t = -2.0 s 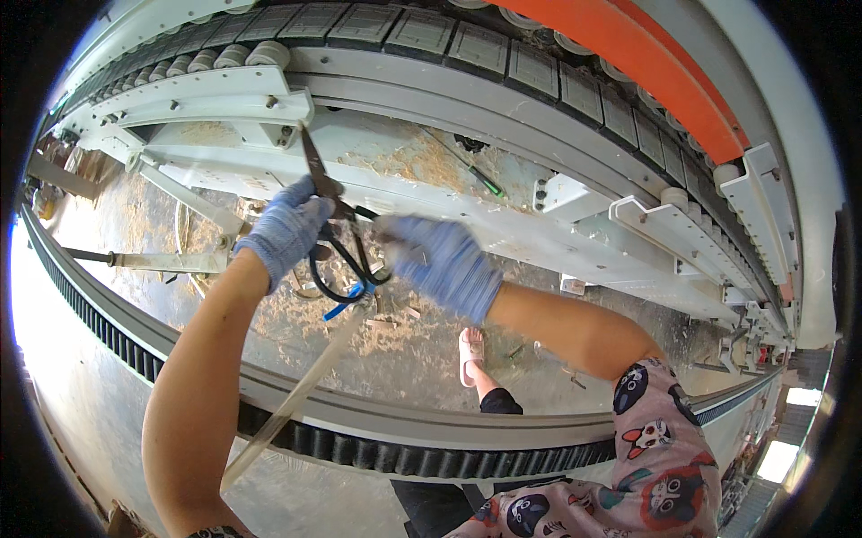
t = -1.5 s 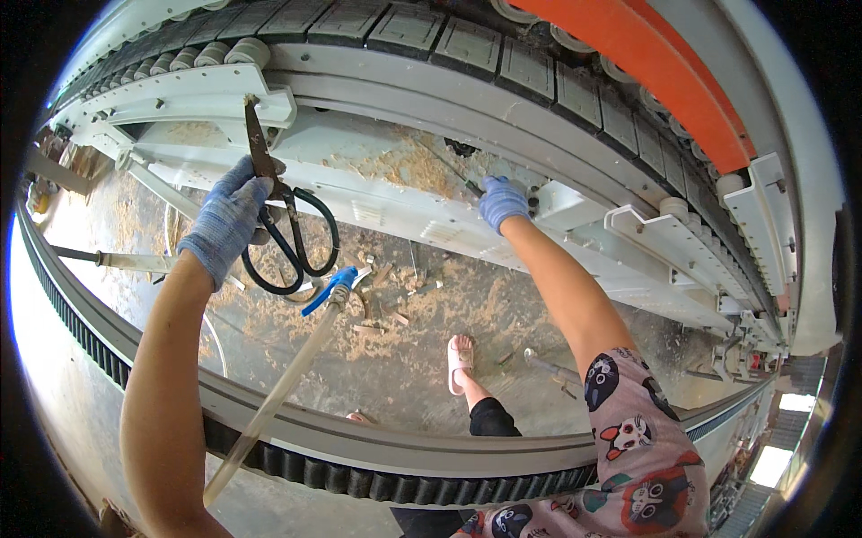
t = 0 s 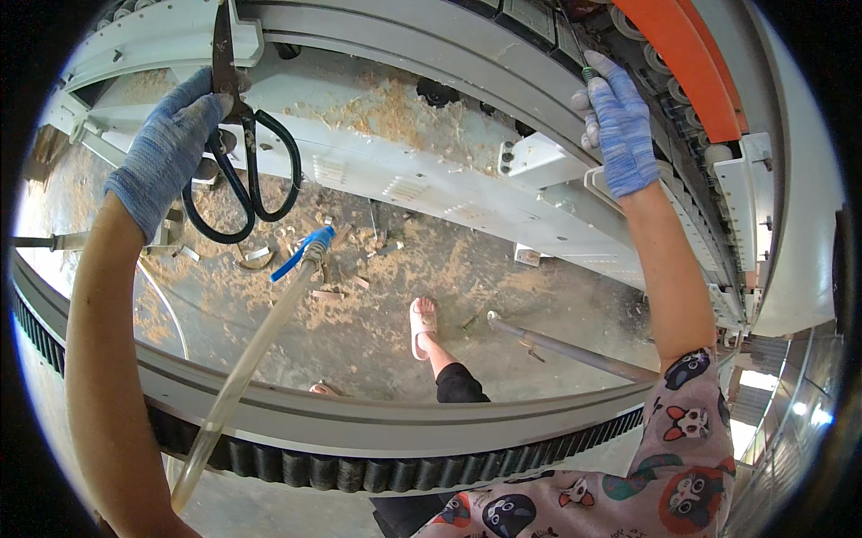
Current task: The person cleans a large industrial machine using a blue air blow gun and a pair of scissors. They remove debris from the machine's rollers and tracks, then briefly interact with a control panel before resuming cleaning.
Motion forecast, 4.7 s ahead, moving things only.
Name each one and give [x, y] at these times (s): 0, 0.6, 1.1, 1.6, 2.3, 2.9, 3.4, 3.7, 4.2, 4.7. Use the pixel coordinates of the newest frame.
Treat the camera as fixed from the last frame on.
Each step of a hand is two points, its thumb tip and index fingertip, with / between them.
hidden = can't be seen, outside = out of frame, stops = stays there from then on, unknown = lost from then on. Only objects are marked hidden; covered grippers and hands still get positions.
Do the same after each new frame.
long screwdriver with green and black handle: [583, 63] [585, 60] [582, 61] [583, 60] [571, 57] [576, 56] [584, 53] [578, 54] [578, 47] [586, 39]
right hand: [593, 81]/[586, 59] [600, 80]/[588, 60] [595, 77]/[584, 56] [605, 79]/[587, 54] [588, 74]/[570, 50] [594, 67]/[573, 48] [601, 76]/[588, 54] [591, 69]/[578, 49] [595, 73]/[578, 52] [614, 70]/[595, 49]

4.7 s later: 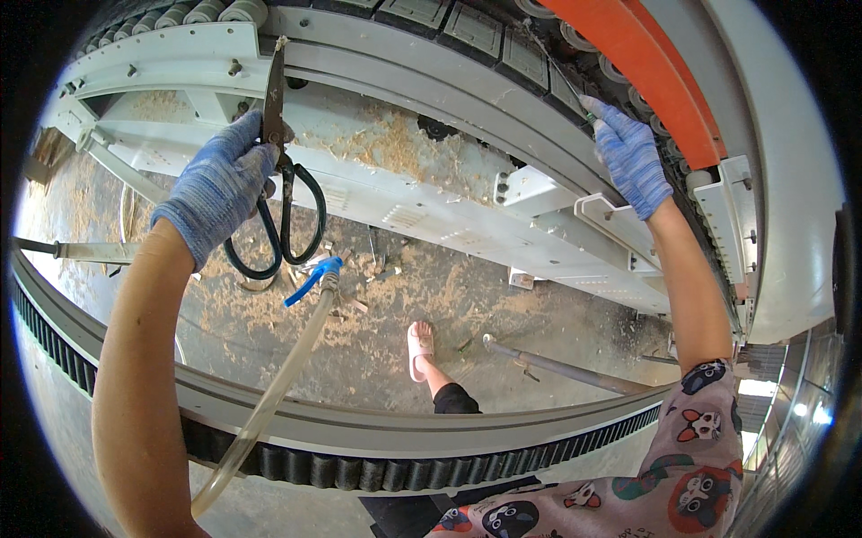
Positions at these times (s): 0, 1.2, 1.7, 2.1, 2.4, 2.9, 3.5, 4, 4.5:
large black-handled scissors: [280, 164] [556, 144] [608, 157] [568, 169] [584, 186] [584, 184] [585, 181] [585, 178] [581, 171]
long screwdriver with green and black handle: [575, 94] [639, 115] hidden hidden hidden hidden hidden hidden hidden
left hand: [275, 148]/[285, 135] [578, 117]/[546, 117] [625, 138]/[597, 139] [581, 152]/[557, 158] [595, 172]/[574, 177] unknown
right hand: [597, 126]/[582, 105] [643, 151]/[635, 130] [680, 174]/[675, 162] [677, 158]/[669, 143] [678, 157]/[670, 143] [672, 164]/[664, 148] [663, 159]/[655, 148] [678, 167]/[670, 156] [678, 168]/[668, 155]

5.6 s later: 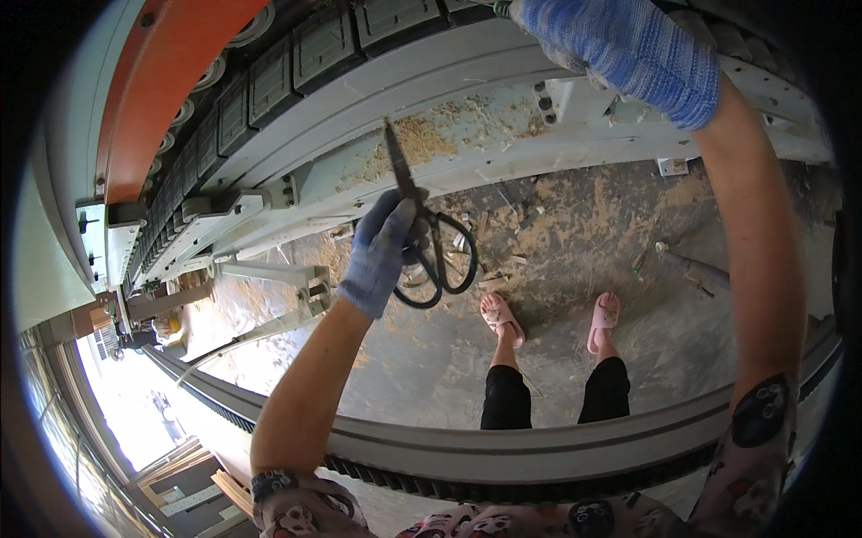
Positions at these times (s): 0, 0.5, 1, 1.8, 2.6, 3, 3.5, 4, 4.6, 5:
large black-handled scissors: [419, 215] [467, 137] [475, 137] [444, 122] hidden hidden hidden hidden hidden [454, 117]
long screwdriver with green and black handle: [496, 7] outside outside outside hidden hidden hidden hidden outside hidden
left hand: [409, 201]/[423, 197] [482, 121]/[486, 125] [466, 126]/[480, 122] [470, 109]/[456, 102] unknown
right hand: outside [551, 2]/outside outside outside [632, 42]/[606, 17] [673, 39]/[649, 28] [660, 38]/[639, 31] [671, 50]/[649, 38] [678, 54]/[659, 44] [681, 56]/[660, 47]

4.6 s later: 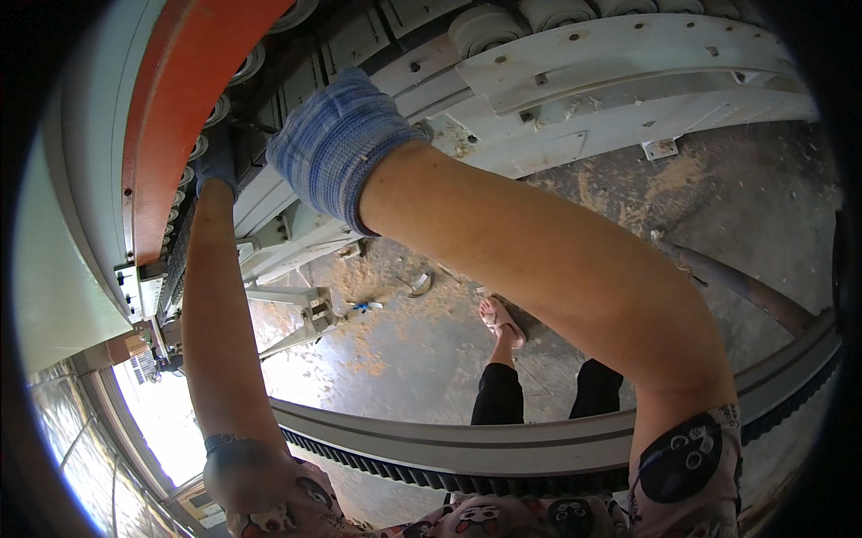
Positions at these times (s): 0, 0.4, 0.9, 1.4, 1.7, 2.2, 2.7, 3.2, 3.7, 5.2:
long screwdriver with green and black handle: [261, 130] hidden hidden hidden [264, 133] [266, 142] [247, 207] [280, 364] [306, 351] hidden
right hand: [317, 171]/[318, 161] [318, 171]/[320, 162] [313, 181]/[309, 172] [316, 180]/[313, 169] [315, 178]/[316, 169] [294, 160]/[287, 140] [258, 226]/[260, 204] [283, 394]/[294, 365] [312, 375]/[315, 351] outside

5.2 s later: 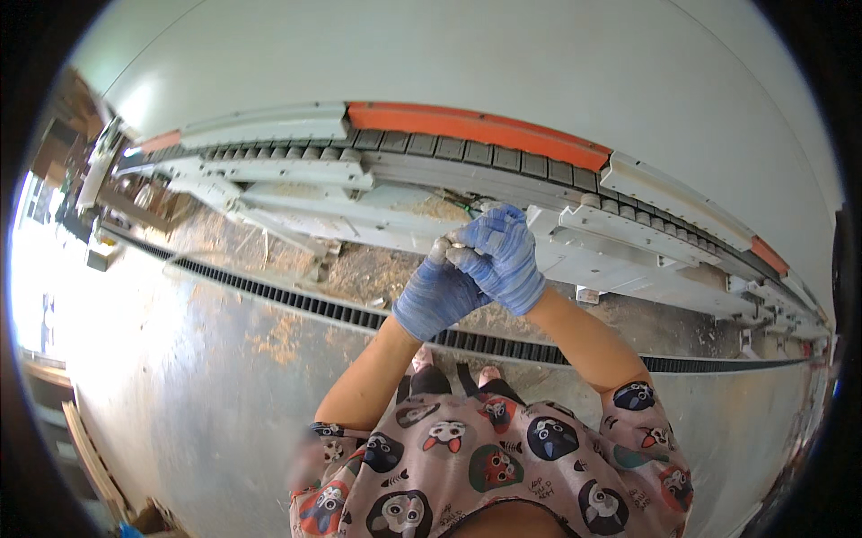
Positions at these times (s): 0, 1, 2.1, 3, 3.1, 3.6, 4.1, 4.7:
left hand: [432, 240]/[489, 232] outside [102, 437]/[110, 408] [72, 354]/[73, 352] [69, 338]/[69, 337] [62, 289]/[63, 288] [59, 278]/[61, 277] [62, 238]/[65, 239]
right hand: [450, 261]/[457, 240] outside [108, 404]/[109, 404] [68, 322]/[73, 336] [65, 312]/[70, 324] [62, 286]/[64, 293] [54, 278]/[55, 281] [59, 208]/[61, 209]

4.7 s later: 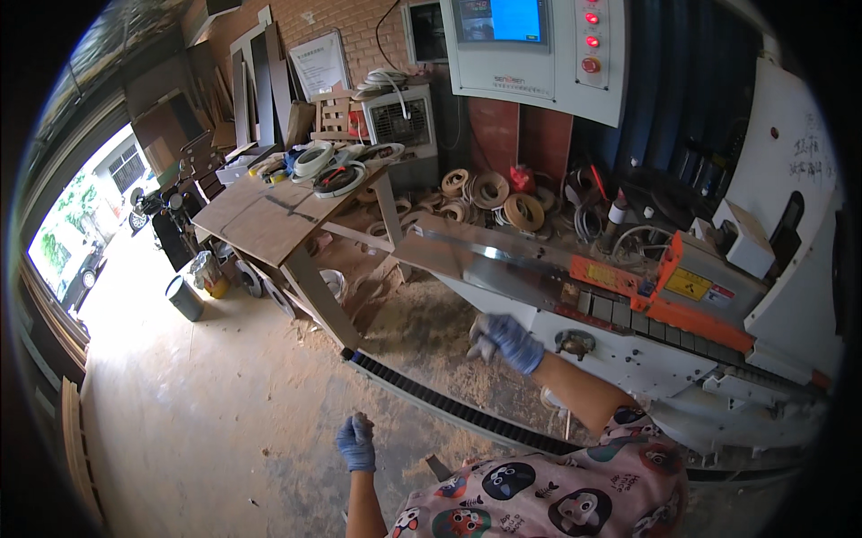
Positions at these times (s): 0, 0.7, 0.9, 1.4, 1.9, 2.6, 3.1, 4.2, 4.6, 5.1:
left hand: [361, 413]/[371, 418] [303, 274]/[308, 283] [310, 253]/[322, 266] [339, 244]/[345, 252] [350, 222]/[367, 224] [333, 237]/[347, 242] [331, 256]/[346, 253] [269, 196]/[278, 203] [301, 226]/[322, 233] [291, 231]/[311, 231]
right hand: [483, 327]/[472, 334] [438, 93]/[447, 96] [471, 67]/[479, 57] [470, 55]/[475, 53] [360, 209]/[356, 215] [347, 239]/[341, 238] [346, 246]/[338, 253] [301, 251]/[310, 253] [322, 236]/[329, 239] [354, 238]/[354, 245]

